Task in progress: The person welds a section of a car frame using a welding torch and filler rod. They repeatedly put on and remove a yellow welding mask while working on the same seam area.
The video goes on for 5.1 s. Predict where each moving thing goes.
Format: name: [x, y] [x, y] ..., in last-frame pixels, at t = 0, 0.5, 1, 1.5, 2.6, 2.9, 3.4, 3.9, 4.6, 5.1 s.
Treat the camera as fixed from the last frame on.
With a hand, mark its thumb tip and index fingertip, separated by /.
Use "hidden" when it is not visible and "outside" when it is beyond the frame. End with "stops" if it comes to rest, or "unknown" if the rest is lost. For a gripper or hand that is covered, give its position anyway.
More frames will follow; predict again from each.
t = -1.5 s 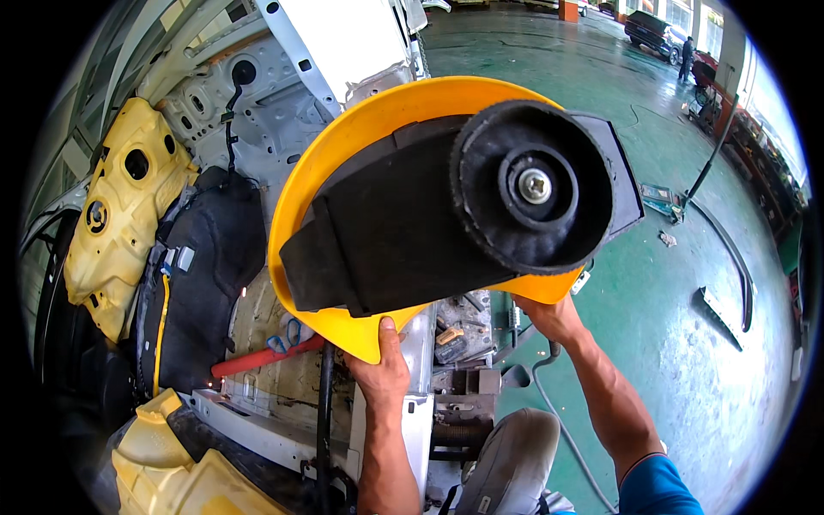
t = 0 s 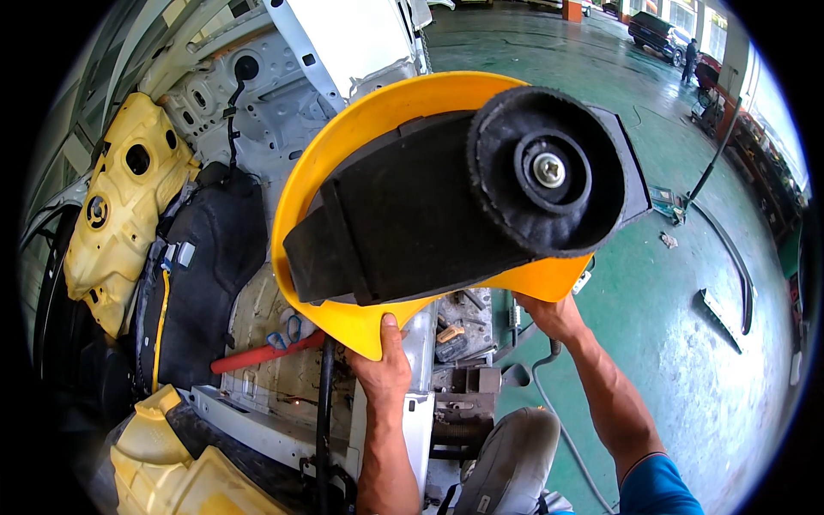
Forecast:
yellow welding mask: [442, 206] [439, 205] [267, 233] [249, 245] [427, 214] [427, 213] [434, 214] [436, 213] stops
left hand: [389, 316]/[380, 307] [390, 316]/[375, 305] [310, 320]/[298, 312] [299, 324]/[286, 319] [380, 315]/[351, 303] [381, 315]/[357, 302] [384, 315]/[367, 301] stops
right hand: [515, 287]/[513, 275] [516, 289]/[515, 275] [525, 300]/[535, 273] [516, 298]/[526, 273] [510, 297]/[516, 265] [514, 299]/[519, 267] [513, 298]/[513, 276] stops

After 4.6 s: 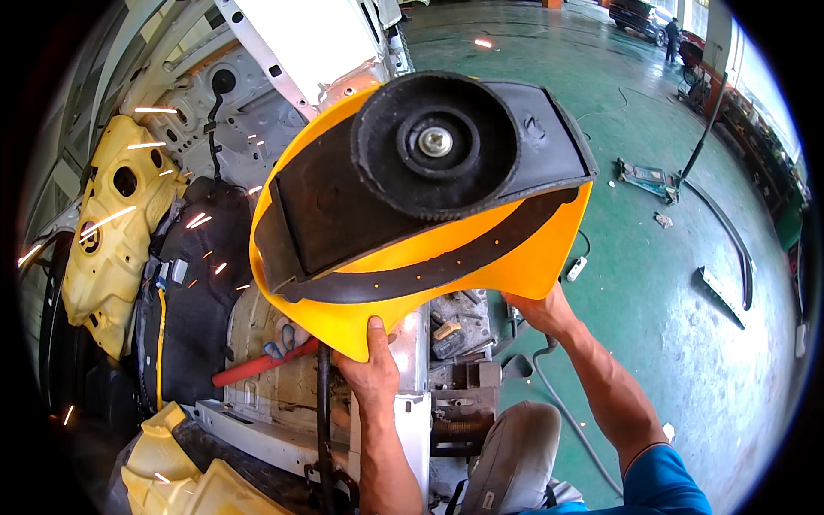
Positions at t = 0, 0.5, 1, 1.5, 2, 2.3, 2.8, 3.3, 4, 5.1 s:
yellow welding mask: [422, 212] [423, 212] [412, 212] [233, 260] [247, 251] [280, 223] [409, 215] [401, 214] [243, 257] [412, 219]
left hand: [376, 317]/[358, 301] [375, 318]/[357, 305] [368, 317]/[351, 305] [292, 333]/[265, 330] [300, 329]/[282, 324] [325, 321]/[317, 314] [373, 318]/[344, 304] [368, 318]/[344, 304] [294, 332]/[282, 327] [374, 317]/[347, 302]
right hand: [506, 291]/[502, 272] [506, 291]/[501, 273] [510, 292]/[514, 266] [514, 293]/[523, 265] [509, 289]/[518, 264] [508, 288]/[516, 262] [505, 289]/[513, 261] [507, 290]/[517, 262] [511, 289]/[520, 263] [505, 285]/[510, 257]

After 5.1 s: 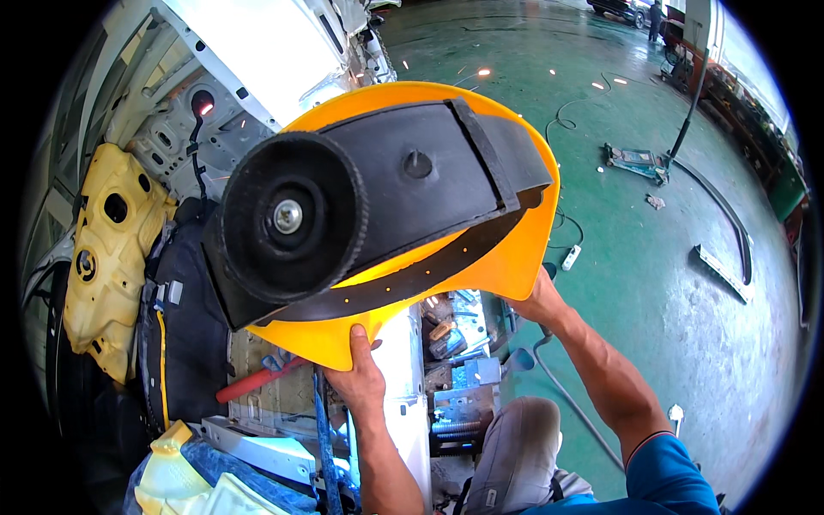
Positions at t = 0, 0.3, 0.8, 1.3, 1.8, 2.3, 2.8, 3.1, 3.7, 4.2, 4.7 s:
yellow welding mask: [389, 225] [386, 225] [390, 225] [386, 224] [356, 224] [319, 229] [220, 286] [211, 301] [231, 269] [364, 223] [393, 222]
welding torch with black handle: hidden hidden hidden hidden [524, 293] [526, 307] [507, 300] [492, 315] [458, 261] [504, 294] hidden
left hand: [359, 326]/[333, 312] [357, 326]/[333, 314] [359, 327]/[334, 313] [355, 326]/[334, 314] [347, 326]/[331, 314] [342, 327]/[327, 313] [288, 343]/[271, 333] [278, 348]/[264, 341] [288, 342]/[277, 337] [337, 326]/[325, 319] [353, 325]/[346, 316]
right hand: [490, 282]/[494, 254] [492, 285]/[502, 261] [489, 285]/[493, 256] [492, 286]/[497, 257] [516, 312]/[523, 285] [534, 344]/[542, 317] [535, 364]/[545, 336] [524, 374]/[533, 347] [491, 319]/[501, 291] [487, 302]/[497, 277] [484, 296]/[484, 276]

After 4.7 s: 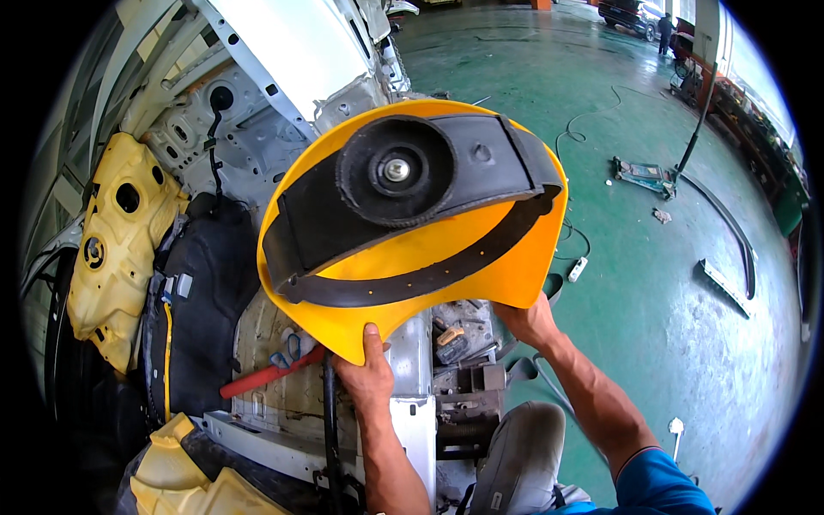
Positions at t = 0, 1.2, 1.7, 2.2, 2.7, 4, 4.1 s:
yellow welding mask: [412, 225] [241, 274] [367, 223] [399, 226] stops
welding torch with black handle: hidden [470, 244] [508, 292] hidden hidden hidden hidden
left hand: [369, 323]/[361, 315] [297, 342]/[284, 337] [352, 324]/[336, 317] [366, 324]/[343, 313] stops

